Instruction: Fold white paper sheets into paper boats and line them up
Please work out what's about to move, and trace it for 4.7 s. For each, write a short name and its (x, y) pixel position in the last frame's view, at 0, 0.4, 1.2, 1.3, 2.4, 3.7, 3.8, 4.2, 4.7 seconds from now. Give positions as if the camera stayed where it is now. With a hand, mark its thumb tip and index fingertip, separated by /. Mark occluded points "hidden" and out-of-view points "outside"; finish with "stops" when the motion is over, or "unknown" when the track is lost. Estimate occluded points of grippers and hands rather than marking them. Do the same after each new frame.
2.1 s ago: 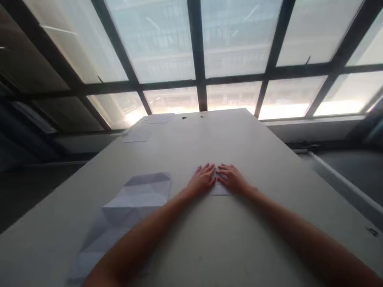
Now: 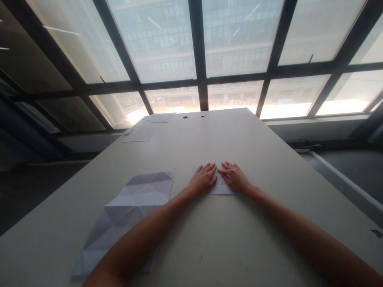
right hand: (222, 175)/(217, 170) (230, 171)/(224, 166) (222, 177)/(219, 167) (221, 177)/(219, 167) (227, 172)/(225, 167) (226, 172)/(223, 166) (225, 172)/(223, 166) (222, 176)/(223, 166) (228, 171)/(224, 166)

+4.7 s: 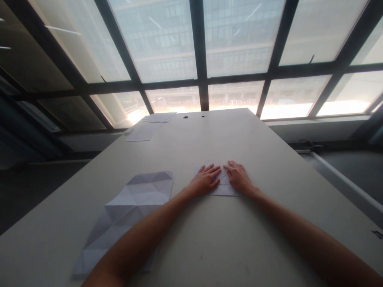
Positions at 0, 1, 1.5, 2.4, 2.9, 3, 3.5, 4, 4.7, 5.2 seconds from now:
right hand: (228, 171)/(224, 166) (225, 172)/(221, 167) (222, 176)/(221, 166) (221, 177)/(222, 166) (222, 176)/(221, 166) (221, 177)/(221, 166) (224, 174)/(221, 167) (219, 180)/(214, 169) (222, 177)/(220, 167) (231, 171)/(228, 163)

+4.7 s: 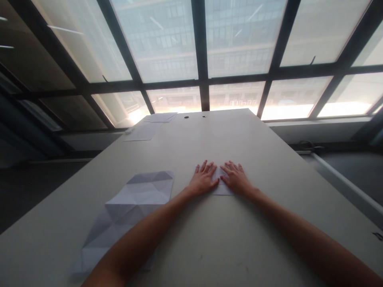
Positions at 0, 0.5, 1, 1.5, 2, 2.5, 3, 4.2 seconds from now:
folded white paper sheet: (219, 179) (220, 180) (218, 182) (217, 177) (218, 178) (221, 179) (210, 178) (215, 177)
left hand: (219, 179)/(217, 166) (218, 179)/(217, 166) (215, 175)/(219, 167) (209, 170)/(204, 161) (210, 170)/(214, 156) (221, 180)/(225, 170) (216, 176)/(217, 166) (212, 171)/(209, 164)
right hand: (222, 177)/(220, 167) (231, 171)/(228, 163) (222, 178)/(216, 166) (228, 173)/(219, 170) (226, 173)/(217, 170) (225, 173)/(218, 168) (222, 176)/(218, 175) (217, 179)/(217, 177)

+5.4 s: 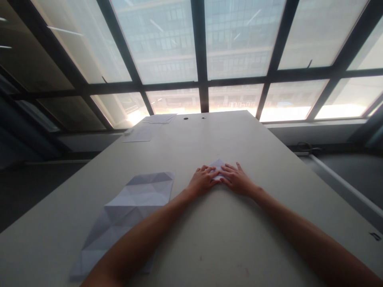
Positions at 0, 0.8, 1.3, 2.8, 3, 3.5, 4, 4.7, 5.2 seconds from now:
left hand: (220, 181)/(220, 173) (211, 173)/(219, 166) (218, 179)/(222, 168) (217, 177)/(219, 170) (218, 179)/(219, 168) (217, 180)/(219, 169) (212, 172)/(214, 171) (218, 179)/(219, 168) (219, 180)/(219, 169)
right hand: (221, 179)/(217, 172) (228, 172)/(221, 166) (219, 180)/(217, 169) (223, 175)/(221, 165) (220, 179)/(217, 168) (219, 180)/(217, 169) (228, 171)/(223, 173) (223, 178)/(218, 169) (226, 173)/(232, 163)

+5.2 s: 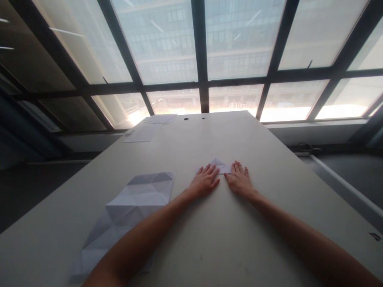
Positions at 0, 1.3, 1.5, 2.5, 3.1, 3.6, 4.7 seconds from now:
left hand: (219, 180)/(219, 170) (207, 172)/(206, 165) (210, 173)/(212, 166) (211, 174)/(211, 164) (202, 162)/(204, 163) (207, 168)/(205, 166) (207, 168)/(209, 168)
right hand: (226, 173)/(233, 163) (228, 171)/(230, 166) (228, 170)/(228, 166) (227, 170)/(232, 167) (231, 165)/(231, 165) stops

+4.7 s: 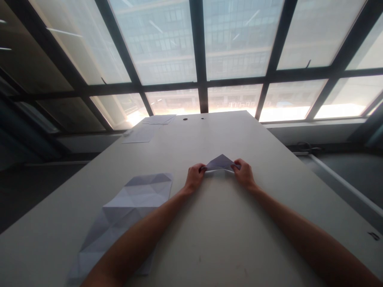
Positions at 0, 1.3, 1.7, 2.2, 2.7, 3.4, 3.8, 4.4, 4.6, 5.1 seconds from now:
right hand: (232, 165)/(232, 165) (231, 165)/(231, 166) (229, 167)/(230, 167) (229, 167)/(229, 167) (229, 167)/(229, 167) (228, 167)/(229, 167) (236, 158)/(233, 162) (232, 168)/(234, 169) (230, 169)/(231, 170) (232, 167)/(229, 172)

